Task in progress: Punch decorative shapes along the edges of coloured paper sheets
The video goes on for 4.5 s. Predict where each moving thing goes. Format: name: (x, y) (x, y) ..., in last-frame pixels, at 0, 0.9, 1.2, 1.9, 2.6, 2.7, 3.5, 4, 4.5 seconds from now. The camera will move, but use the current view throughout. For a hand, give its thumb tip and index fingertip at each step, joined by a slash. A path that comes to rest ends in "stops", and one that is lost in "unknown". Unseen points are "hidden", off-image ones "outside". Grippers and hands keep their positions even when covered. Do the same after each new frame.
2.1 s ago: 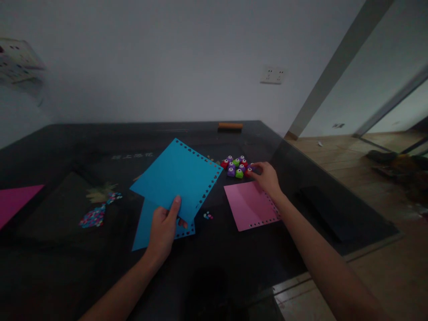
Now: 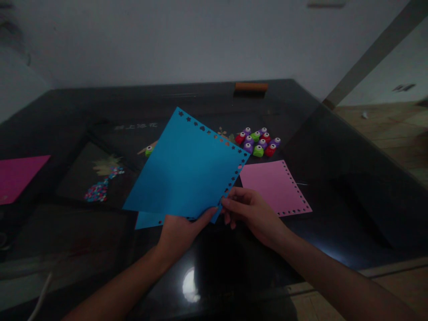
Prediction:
blue paper sheet with punched edges: (189, 168) (210, 178) (209, 178) (210, 176) (212, 177) (212, 177) (233, 169) (250, 171) (253, 174)
left hand: (214, 207)/(208, 203) (196, 189)/(196, 187) (208, 197)/(207, 202) (207, 201)/(209, 206) (206, 204)/(209, 207) (207, 204)/(210, 208) (203, 194)/(204, 194) (215, 197)/(218, 197) (213, 196)/(215, 193)
right hand: (220, 201)/(225, 207) (219, 195)/(223, 204) (215, 200)/(219, 207) (213, 202)/(217, 206) (213, 202)/(216, 207) (213, 202)/(217, 207) (234, 178)/(235, 182) (250, 177)/(251, 180) (251, 178)/(252, 182)

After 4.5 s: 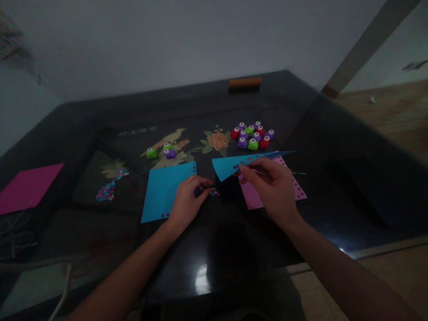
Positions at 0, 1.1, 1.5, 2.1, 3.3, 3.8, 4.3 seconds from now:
blue paper sheet with punched edges: (241, 164) (211, 174) (197, 156) (211, 154) (217, 170) (245, 160) (274, 172)
left hand: (210, 189)/(212, 186) (194, 173)/(203, 171) (191, 178)/(190, 173) (191, 179)/(192, 177) (198, 181)/(193, 185) (197, 182)/(197, 167) (238, 203)/(251, 191)
right hand: (239, 168)/(241, 171) (221, 190)/(220, 191) (213, 197)/(213, 194) (216, 194)/(218, 185) (241, 165)/(243, 162) (269, 157)/(270, 150) (296, 168)/(296, 155)

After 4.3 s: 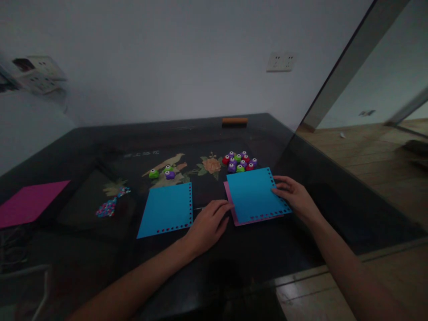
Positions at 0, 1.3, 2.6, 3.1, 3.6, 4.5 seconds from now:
left hand: (225, 219)/(236, 208) (231, 227)/(238, 213) unknown
right hand: (272, 190)/(273, 179) (267, 192)/(269, 181) (269, 193)/(268, 186) stops

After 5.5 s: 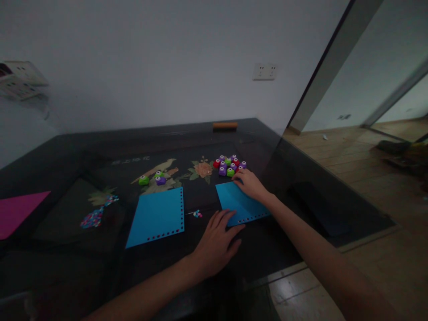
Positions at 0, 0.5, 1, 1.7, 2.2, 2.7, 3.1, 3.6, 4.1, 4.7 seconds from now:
blue paper sheet with punched edges: (157, 215) (157, 215) (157, 215) (157, 215) (157, 215) (157, 215) (157, 215) (157, 215) (157, 215) (152, 199)
left hand: (237, 241)/(245, 227) (236, 241)/(245, 226) (221, 223)/(229, 209) (219, 205)/(225, 196) (219, 210)/(225, 200) (150, 193)/(158, 187) (153, 205)/(153, 191) (155, 211)/(153, 192) (150, 205)/(146, 194) (139, 189)/(143, 187)
right hand: (235, 181)/(232, 181) (235, 181)/(233, 182) (242, 175)/(239, 175) (259, 189)/(259, 188) (259, 189)/(258, 188) (233, 182)/(228, 178) (176, 202)/(178, 186) (177, 205)/(176, 189) (177, 205)/(181, 199) (174, 189)/(183, 194)

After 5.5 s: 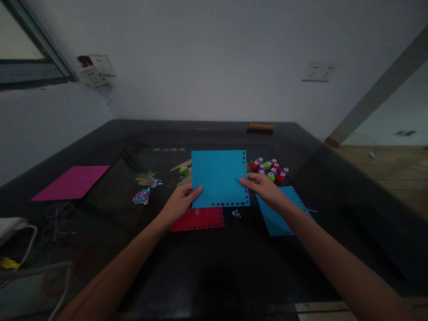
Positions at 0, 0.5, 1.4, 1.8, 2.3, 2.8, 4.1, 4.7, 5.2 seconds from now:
blue paper sheet with punched edges: (220, 178) (238, 189) (246, 185) (250, 183) (254, 182) (259, 179) (265, 170) (264, 172) (262, 177)
purple craft punch: (199, 173) (199, 173) (199, 173) (199, 173) (197, 172) (196, 173) (237, 205) (238, 207) (235, 202)
left hand: (204, 188)/(203, 198) (223, 204)/(220, 213) (215, 195)/(216, 206) (195, 183)/(196, 184) (203, 172)/(193, 171) (201, 174)/(194, 170) (244, 210)/(239, 202) (244, 211)/(239, 202) (241, 206)/(237, 200)
right hand: (238, 180)/(239, 187) (245, 209)/(248, 216) (247, 205)/(250, 212) (250, 202)/(252, 210) (253, 201)/(253, 208) (257, 197)/(256, 204) (261, 196)/(260, 196) (260, 197)/(259, 198) (258, 201)/(257, 198)

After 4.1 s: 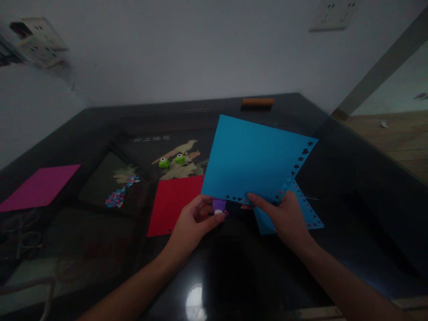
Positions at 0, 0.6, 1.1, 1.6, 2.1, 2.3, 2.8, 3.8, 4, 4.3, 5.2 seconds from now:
blue paper sheet with punched edges: (251, 161) (249, 164) (247, 170) (246, 172) (243, 175) (242, 176) (232, 166) (250, 173) stops
left hand: (226, 213)/(222, 200) (226, 214)/(222, 201) (222, 209)/(220, 199) (219, 202)/(219, 197) (221, 206)/(205, 178) (222, 210)/(208, 181) (215, 205)/(212, 191) (224, 210)/(224, 201) (224, 211)/(225, 204) (224, 210)/(223, 207) (222, 206)/(223, 207)
right hand: (248, 194)/(247, 192) (247, 195)/(246, 195) (244, 200)/(245, 195) (242, 201)/(242, 184) (241, 203)/(240, 194) (241, 205)/(241, 191) (237, 224)/(231, 210) (229, 204)/(225, 199) stops

